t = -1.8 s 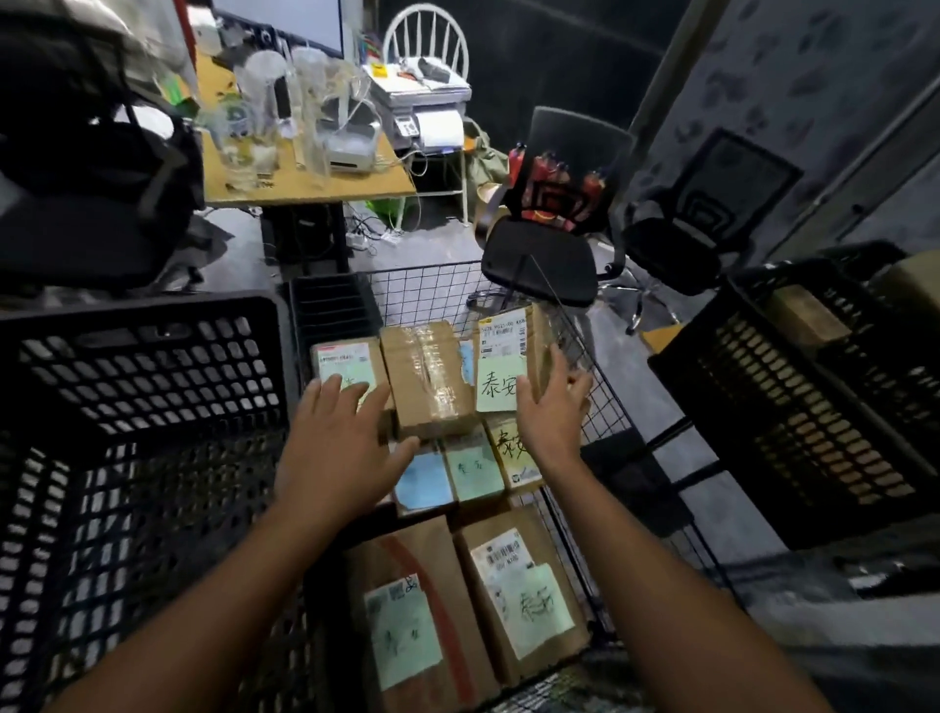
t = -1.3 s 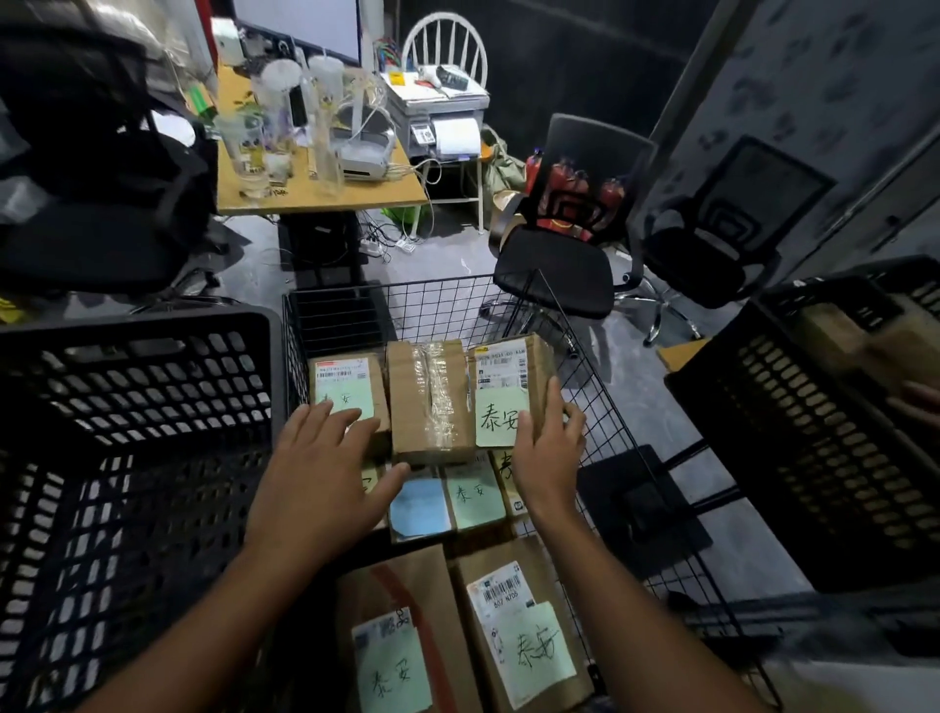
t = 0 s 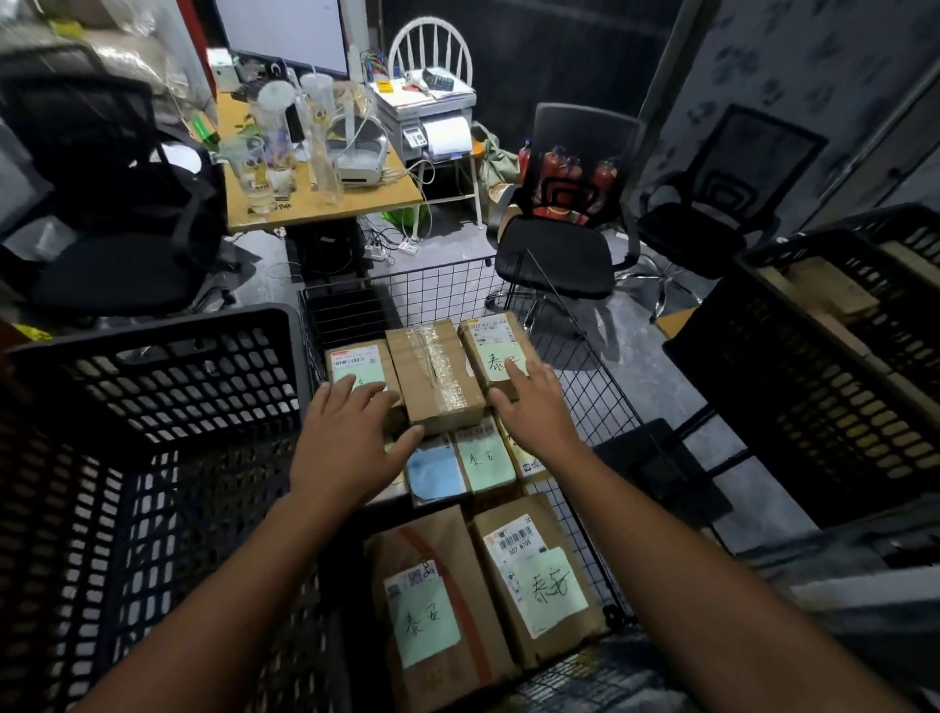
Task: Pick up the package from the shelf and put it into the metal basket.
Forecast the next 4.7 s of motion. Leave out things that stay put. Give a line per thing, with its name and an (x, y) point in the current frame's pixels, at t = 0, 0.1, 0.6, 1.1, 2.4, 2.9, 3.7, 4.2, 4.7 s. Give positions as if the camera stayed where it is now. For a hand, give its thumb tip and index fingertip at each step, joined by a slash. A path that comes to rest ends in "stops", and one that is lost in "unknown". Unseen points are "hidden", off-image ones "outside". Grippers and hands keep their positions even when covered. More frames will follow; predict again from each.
cardboard box with yellow note: hidden hidden outside outside outside outside outside (450, 564) (402, 492)
left hand: (420, 424)/(396, 395) (424, 429)/(401, 386) (499, 640)/(487, 530) outside outside outside outside (404, 607)/(346, 515) (436, 598)/(337, 469)
right hand: (495, 386)/(510, 358) (500, 398)/(517, 364) (609, 652)/(658, 588) outside outside unknown

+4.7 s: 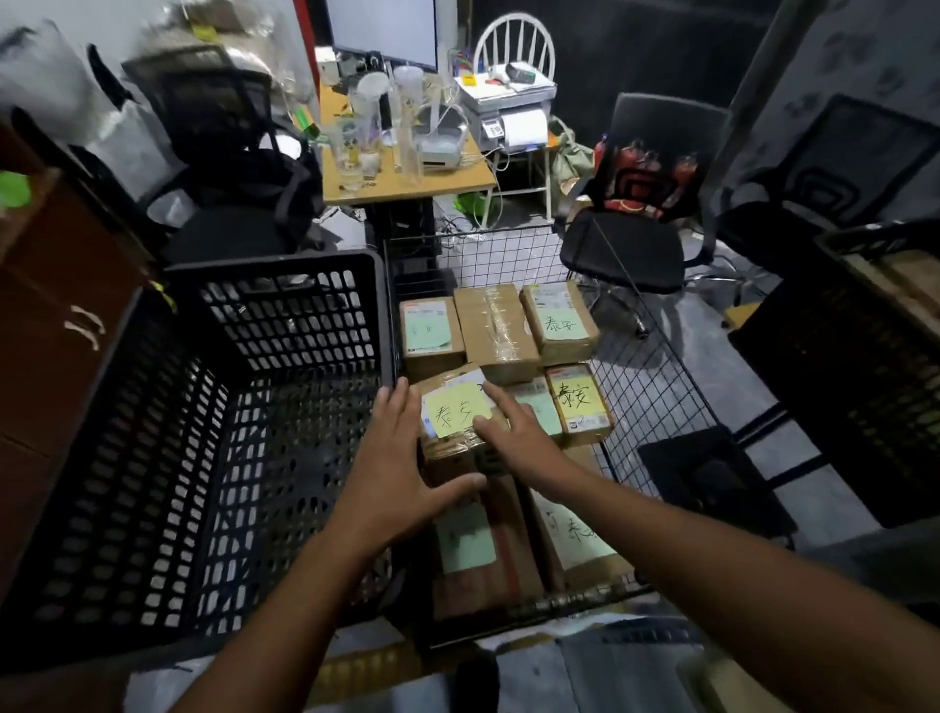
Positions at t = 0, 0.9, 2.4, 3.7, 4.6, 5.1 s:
left hand: (484, 475)/(409, 377) (486, 479)/(413, 380) outside unknown
right hand: (474, 414)/(482, 378) (469, 447)/(483, 384) unknown

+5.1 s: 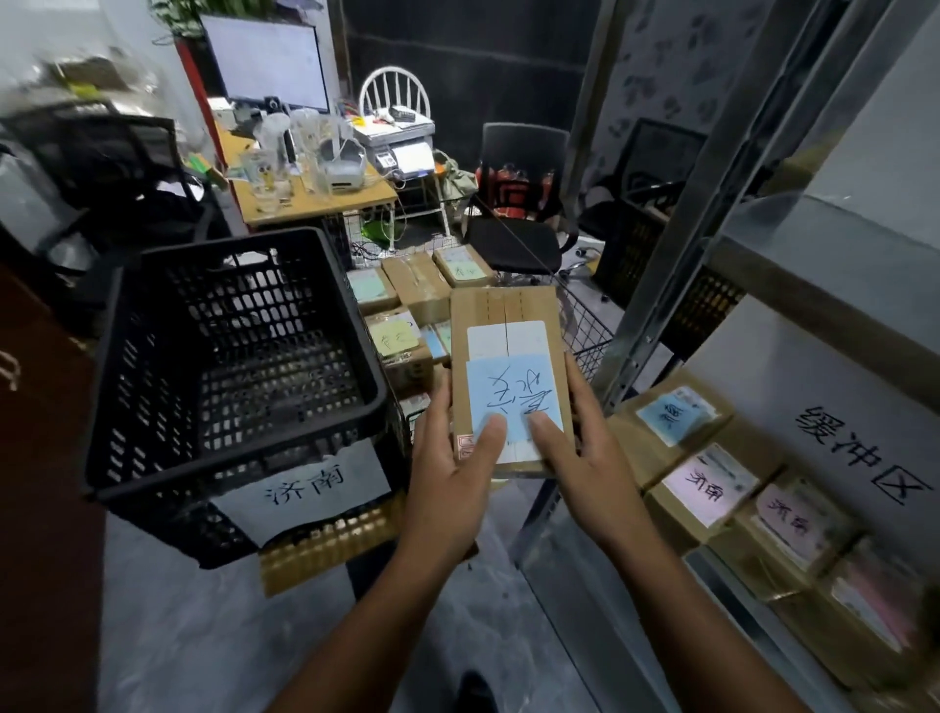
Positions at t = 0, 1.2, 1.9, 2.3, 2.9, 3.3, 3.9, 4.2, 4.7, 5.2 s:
cardboard box with blue note: (510, 379) (449, 308) (447, 322) (445, 328) (453, 330) stops
left hand: (495, 416)/(447, 365) (428, 306)/(390, 281) (435, 317)/(397, 298) (432, 327)/(398, 302) (431, 338)/(407, 307) (527, 460)/(518, 409) outside/(879, 660) outside outside outside
right hand: (532, 414)/(566, 347) (458, 301)/(457, 277) (452, 320)/(457, 292) (456, 326)/(461, 299) (497, 331)/(513, 305) (593, 484)/(630, 448) outside outside outside outside

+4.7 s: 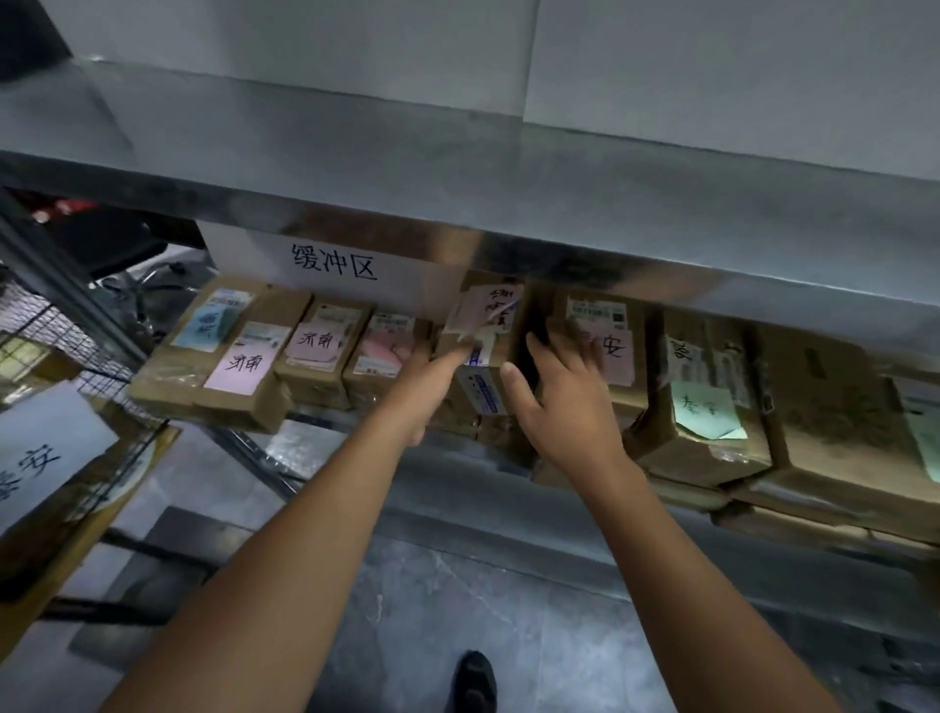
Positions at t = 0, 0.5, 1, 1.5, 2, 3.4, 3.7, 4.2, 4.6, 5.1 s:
taped cardboard box with pink note: (489, 338) (428, 342) (51, 498) outside outside outside outside outside outside outside
left hand: (481, 330)/(456, 340) (416, 362)/(410, 353) (10, 624)/outside outside outside outside outside outside outside outside
right hand: (510, 361)/(528, 330) (433, 389)/(457, 350) outside/(49, 459) outside outside outside outside outside outside outside

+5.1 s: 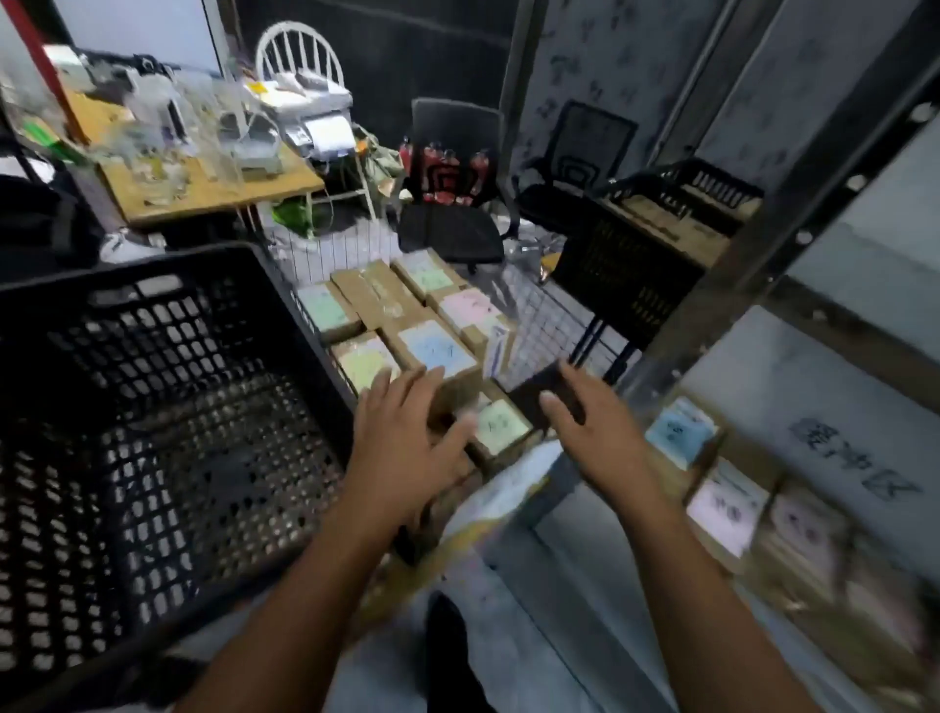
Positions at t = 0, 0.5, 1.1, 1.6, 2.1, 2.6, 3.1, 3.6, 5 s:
flat cardboard box with pink note: outside outside outside outside outside outside outside outside (489, 478)
left hand: (473, 409)/(444, 364) (728, 635)/(679, 510) outside outside outside outside outside outside (365, 631)/(295, 528)
right hand: (540, 391)/(560, 361) (799, 647)/(809, 577) outside outside outside outside outside outside (547, 462)/(568, 381)

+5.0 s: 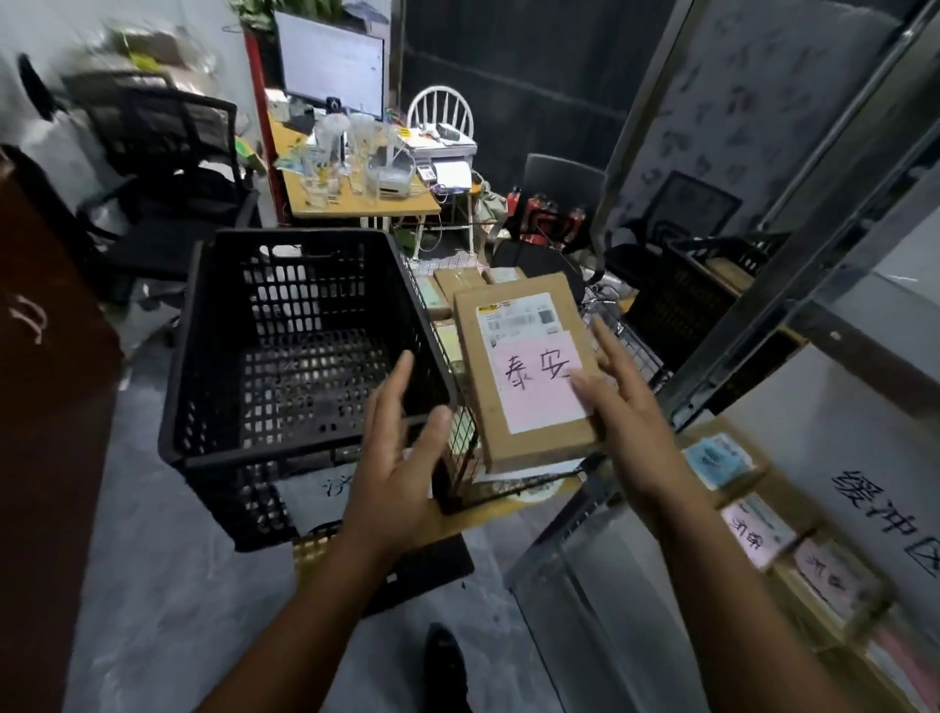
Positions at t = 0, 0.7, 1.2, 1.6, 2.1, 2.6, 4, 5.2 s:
flat cardboard box with pink note: (530, 372) (495, 351) (495, 375) (495, 390) (493, 400) (484, 398) (484, 398) hidden
left hand: (441, 400)/(412, 346) (487, 349)/(448, 332) (483, 376)/(450, 338) (490, 368)/(469, 342) (487, 359)/(472, 366) (456, 374)/(441, 378) (565, 467)/(570, 418) unknown
right hand: (573, 365)/(598, 312) (506, 352)/(503, 328) (503, 351)/(499, 340) (499, 358)/(486, 350) (510, 357)/(500, 341) (505, 384)/(492, 352) (623, 482)/(647, 450) unknown

